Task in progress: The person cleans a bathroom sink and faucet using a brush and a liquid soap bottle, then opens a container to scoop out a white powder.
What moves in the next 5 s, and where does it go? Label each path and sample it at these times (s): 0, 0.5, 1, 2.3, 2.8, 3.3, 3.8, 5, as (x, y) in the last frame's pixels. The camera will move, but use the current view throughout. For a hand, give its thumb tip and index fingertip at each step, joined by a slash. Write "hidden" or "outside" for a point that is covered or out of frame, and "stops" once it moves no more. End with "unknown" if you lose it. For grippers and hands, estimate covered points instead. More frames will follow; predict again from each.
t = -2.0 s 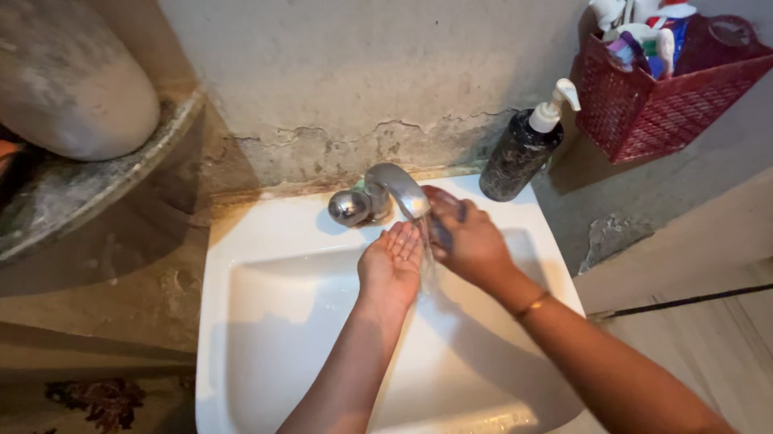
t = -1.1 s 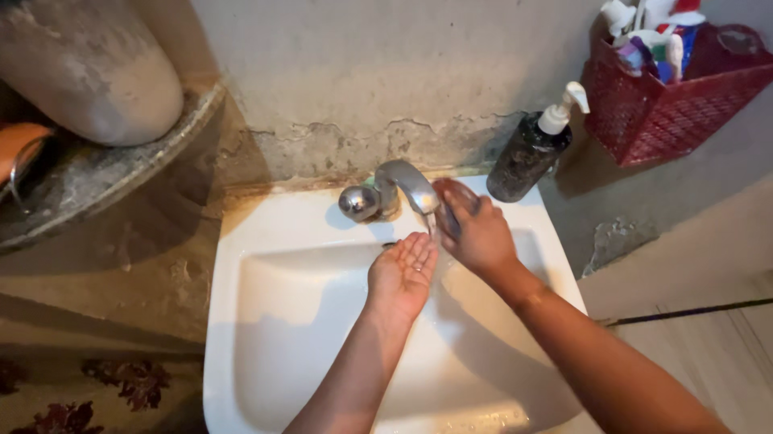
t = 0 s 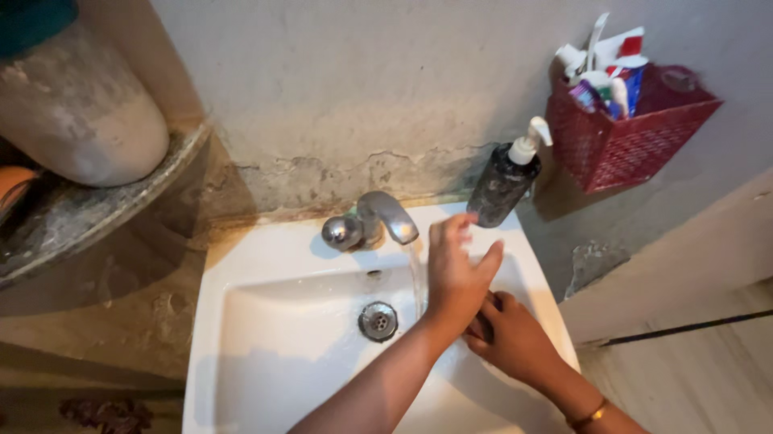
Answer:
brown oval scrub brush: (482, 318) (511, 326) (519, 362) (399, 306) (359, 330) (367, 333) (393, 350) (466, 346)
black marbled soap pump bottle: (505, 182) (511, 175) (446, 302) (360, 318) (336, 309) (321, 320) (332, 338) (364, 323)
left hand: (497, 246)/(469, 218) (520, 199)/(496, 145) (471, 320)/(414, 278) (350, 310)/(332, 301) (316, 306)/(310, 299) (311, 310)/(298, 296) (299, 312)/(323, 295) (311, 307)/(337, 297)
right hand: (467, 340)/(468, 302) (509, 356)/(514, 299) (526, 394)/(521, 334) (398, 352)/(398, 294) (376, 384)/(357, 329) (383, 378)/(365, 315) (403, 390)/(383, 323) (475, 342)/(457, 307)

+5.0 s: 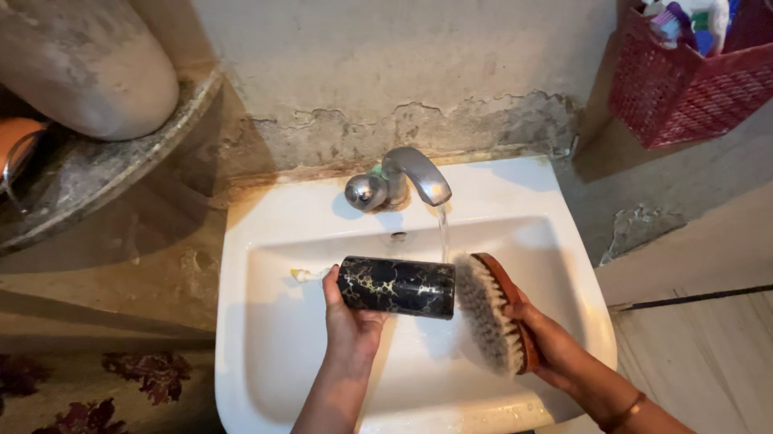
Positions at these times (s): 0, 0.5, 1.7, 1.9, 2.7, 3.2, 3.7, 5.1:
brown oval scrub brush: (496, 312) (504, 299) (407, 330) (473, 292) (443, 290) (416, 295) (577, 285) (486, 173)
black marbled soap pump bottle: (389, 286) (418, 295) (405, 282) (383, 289) (355, 299) (367, 295) (453, 277) (454, 275)
left hand: (335, 268)/(362, 259) (363, 280)/(398, 279) (349, 289)/(388, 286) (332, 301)/(365, 297) (292, 298)/(316, 287) (351, 284)/(368, 263) (426, 247)/(425, 240) (431, 246)/(432, 236)
right hand: (508, 309)/(488, 272) (512, 295)/(506, 264) (429, 369)/(400, 329) (475, 329)/(453, 285) (448, 326)/(454, 262) (437, 347)/(425, 273) (570, 313)/(588, 251) (454, 219)/(450, 205)

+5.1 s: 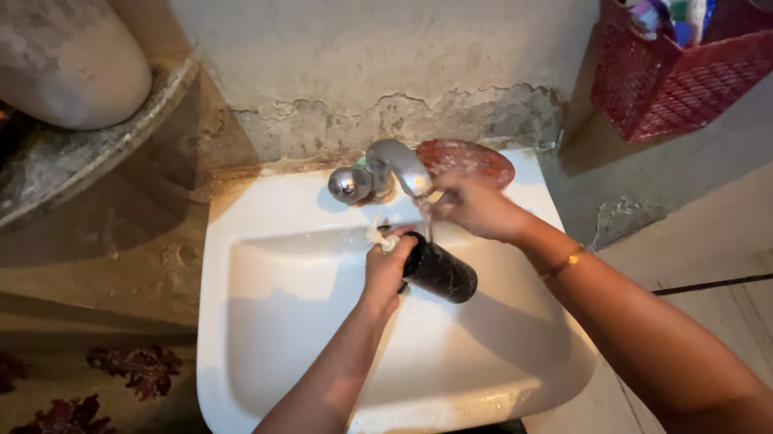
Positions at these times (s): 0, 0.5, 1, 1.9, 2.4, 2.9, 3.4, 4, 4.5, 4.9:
brown oval scrub brush: (465, 164) (465, 164) (465, 164) (465, 164) (461, 164) (490, 193) (495, 186) (501, 184) (446, 190) (439, 183)
black marbled soap pump bottle: (435, 269) (451, 274) (453, 275) (437, 275) (382, 292) (263, 210) (251, 163) (259, 163) stops
left hand: (412, 241)/(414, 230) (428, 239)/(427, 231) (440, 241)/(437, 231) (443, 277)/(395, 228) (393, 286)/(357, 254) (297, 215)/(223, 181) (283, 161)/(210, 133) (417, 227)/(432, 219) (394, 226)/(411, 214) (399, 246)/(417, 235)
right hand: (434, 213)/(430, 199) (417, 219)/(403, 223) (430, 203)/(423, 207) (440, 311)/(432, 250) (452, 196)/(456, 138) (489, 225)/(487, 172) (491, 215)/(501, 166) (495, 215)/(508, 164) (446, 222)/(436, 177) (438, 209)/(430, 168)

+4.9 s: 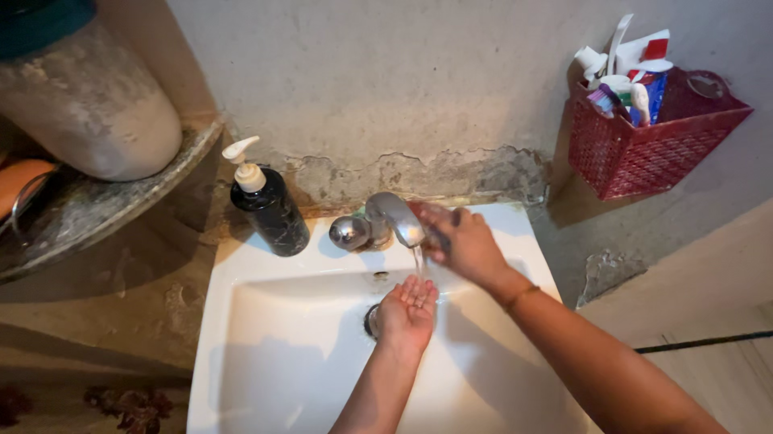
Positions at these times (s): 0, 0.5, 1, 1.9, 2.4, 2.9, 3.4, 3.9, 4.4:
brown oval scrub brush: (435, 229) (431, 234) (454, 247) (453, 223) (498, 246) (523, 222) (507, 218) (495, 221) (448, 262)
left hand: (398, 287)/(416, 277) (399, 287)/(415, 279) (391, 268)/(406, 258) (404, 287)/(421, 281) (418, 270)/(428, 267) (413, 260)/(429, 255) (423, 254)/(431, 249) (447, 247)/(446, 262) (420, 256)/(422, 270)
right hand: (435, 253)/(427, 215) (427, 260)/(419, 222) (455, 277)/(448, 234) (451, 252)/(445, 211) (491, 277)/(495, 232) (507, 249)/(523, 214) (497, 241)/(504, 206) (490, 248)/(495, 208) (455, 288)/(440, 247)

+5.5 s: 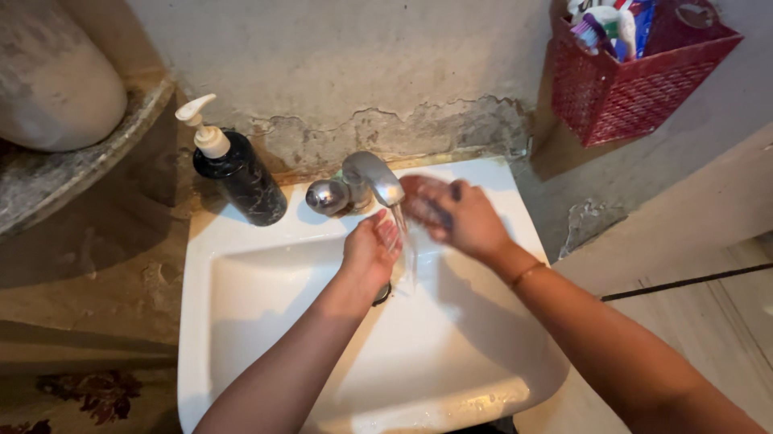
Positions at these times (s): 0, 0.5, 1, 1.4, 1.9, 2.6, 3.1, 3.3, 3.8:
brown oval scrub brush: (429, 203) (433, 182) (461, 171) (459, 202) (402, 211) (409, 220) (440, 183) (398, 230) (422, 192)
left hand: (381, 215)/(383, 215) (398, 237)/(408, 237) (402, 250)/(411, 253) (403, 248)/(413, 252) (399, 249)/(410, 251) (389, 258)/(401, 261) (394, 257)/(405, 260) stops
right hand: (433, 228)/(423, 190) (432, 209)/(428, 169) (451, 200)/(453, 160) (463, 233)/(461, 191) (406, 246)/(405, 202) (409, 253)/(407, 211) (430, 213)/(436, 169) (406, 263)/(403, 216) (418, 221)/(418, 177)

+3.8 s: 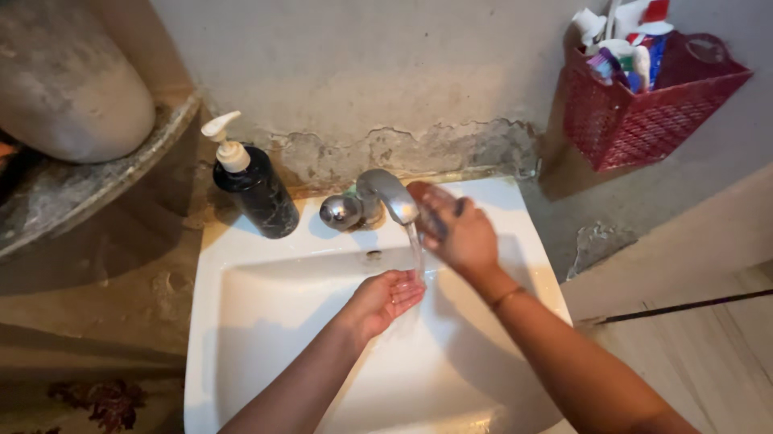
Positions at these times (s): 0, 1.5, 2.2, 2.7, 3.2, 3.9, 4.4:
brown oval scrub brush: (434, 211) (415, 269) (418, 280) (434, 304) (479, 316) (493, 322) (485, 305)
black marbled soap pump bottle: (255, 189) (255, 189) (255, 189) (258, 181) (364, 269) (490, 167) (489, 175)
left hand: (402, 277)/(416, 279) (410, 293)/(418, 295) (399, 307)/(388, 306) (300, 200)/(228, 182) (403, 310)/(357, 251) (508, 196)/(459, 155) (356, 239)/(346, 242)
right hand: (429, 239)/(430, 196) (425, 286)/(418, 244) (433, 312)/(421, 269) (448, 336)/(435, 287) (476, 353)/(465, 300) (487, 360)/(474, 307) (481, 338)/(475, 288)

